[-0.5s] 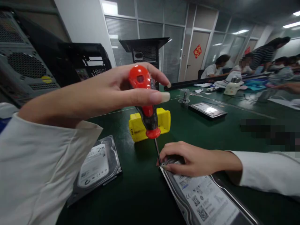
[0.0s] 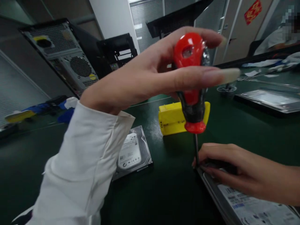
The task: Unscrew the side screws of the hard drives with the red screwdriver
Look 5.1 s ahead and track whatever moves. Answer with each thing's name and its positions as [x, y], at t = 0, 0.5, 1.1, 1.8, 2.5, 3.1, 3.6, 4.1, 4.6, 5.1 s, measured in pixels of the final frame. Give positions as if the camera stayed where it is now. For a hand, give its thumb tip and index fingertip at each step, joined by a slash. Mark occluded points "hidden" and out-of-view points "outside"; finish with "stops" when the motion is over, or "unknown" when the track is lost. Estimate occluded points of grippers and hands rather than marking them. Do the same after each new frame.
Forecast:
red and black screwdriver: [193, 100] [240, 89] hidden [213, 98] [217, 94] hidden [241, 80] [223, 85] stops
right hand: [204, 172]/[196, 171] [207, 172]/[198, 170] [208, 172]/[198, 169] [207, 169]/[197, 167] [207, 166]/[197, 165] [205, 164]/[195, 162] [205, 166]/[193, 164] [206, 166]/[195, 166] stops

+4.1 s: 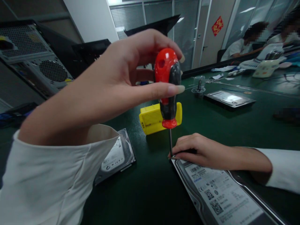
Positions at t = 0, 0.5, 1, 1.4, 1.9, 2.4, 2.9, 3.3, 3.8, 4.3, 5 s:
red and black screwdriver: [168, 100] [168, 100] [167, 100] [164, 101] [169, 101] [164, 102] [164, 100] [162, 98] [164, 100] [168, 103] [171, 99]
left hand: [176, 95]/[183, 60] [174, 95]/[185, 57] [179, 97]/[185, 60] [178, 92]/[182, 63] [181, 92]/[197, 52] [178, 89]/[182, 63] [188, 80]/[197, 61] [189, 69]/[180, 57] [187, 82]/[178, 66] [178, 92]/[193, 69] [174, 82]/[192, 54]

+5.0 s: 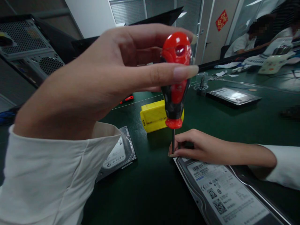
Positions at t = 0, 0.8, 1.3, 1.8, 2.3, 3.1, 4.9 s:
red and black screwdriver: [175, 94] [167, 93] [167, 93] [172, 92] [171, 92] hidden [185, 116]
left hand: [179, 74]/[200, 43] [152, 69]/[190, 45] [162, 78]/[183, 37] [163, 63]/[193, 49] [156, 72]/[191, 35] unknown
right hand: [173, 157]/[174, 158] [173, 160]/[175, 160] [173, 155]/[166, 156] [173, 156]/[172, 160] [171, 159]/[172, 160] [172, 159]/[174, 158] [178, 162]/[166, 159]

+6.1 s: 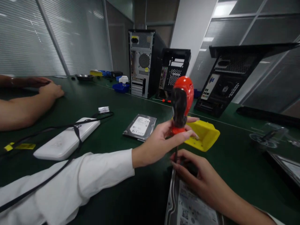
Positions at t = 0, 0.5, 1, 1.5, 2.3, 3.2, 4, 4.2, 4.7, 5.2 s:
red and black screwdriver: [180, 114] [198, 116] [194, 113] [199, 114] [199, 117] [197, 117] [201, 116] [205, 117] [218, 118] [210, 118]
left hand: [193, 135]/[199, 121] [209, 136]/[212, 123] [216, 117]/[212, 112] [211, 112]/[213, 112] [216, 127]/[206, 105] [224, 136]/[222, 102] [220, 126]/[215, 106] [225, 128]/[222, 113] [222, 139]/[220, 106] [226, 133]/[224, 111]
right hand: [174, 165]/[170, 163] [176, 161]/[174, 166] [175, 162]/[175, 168] [177, 162]/[179, 169] [175, 164]/[178, 169] [176, 165]/[179, 169] [181, 159]/[174, 158] [180, 160]/[176, 161] [179, 160]/[181, 164] [178, 161]/[178, 163]

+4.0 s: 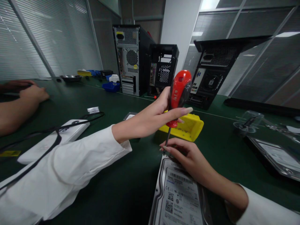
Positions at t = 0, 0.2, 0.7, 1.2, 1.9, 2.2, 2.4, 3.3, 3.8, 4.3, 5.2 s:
red and black screwdriver: [176, 105] [180, 106] [190, 106] [183, 106] [179, 106] [179, 106] [177, 106] [183, 105] [175, 104] [177, 106] [180, 106]
left hand: [190, 112]/[189, 95] [194, 113]/[195, 101] [193, 123]/[193, 95] [195, 118]/[195, 99] [195, 119]/[196, 102] [194, 118]/[195, 94] [189, 116]/[191, 89] [192, 115]/[189, 69] [186, 108]/[195, 76] [195, 110]/[196, 81] [194, 109]/[197, 79]
right hand: [165, 148]/[160, 147] [165, 149]/[162, 150] [164, 149]/[167, 152] [164, 150]/[164, 151] [165, 149]/[161, 150] [164, 150]/[161, 151] [165, 150]/[161, 149] [164, 150]/[166, 152] stops

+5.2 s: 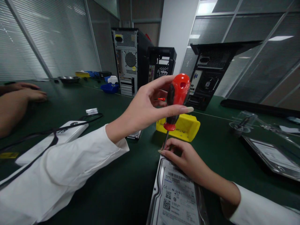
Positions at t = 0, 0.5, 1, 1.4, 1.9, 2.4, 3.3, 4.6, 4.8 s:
left hand: [188, 110]/[190, 81] [185, 111]/[189, 80] [185, 117]/[188, 88] [184, 115]/[187, 87] [186, 114]/[185, 90] [185, 116]/[183, 90] [189, 115]/[190, 96] [186, 117]/[185, 91] [182, 115]/[184, 92]

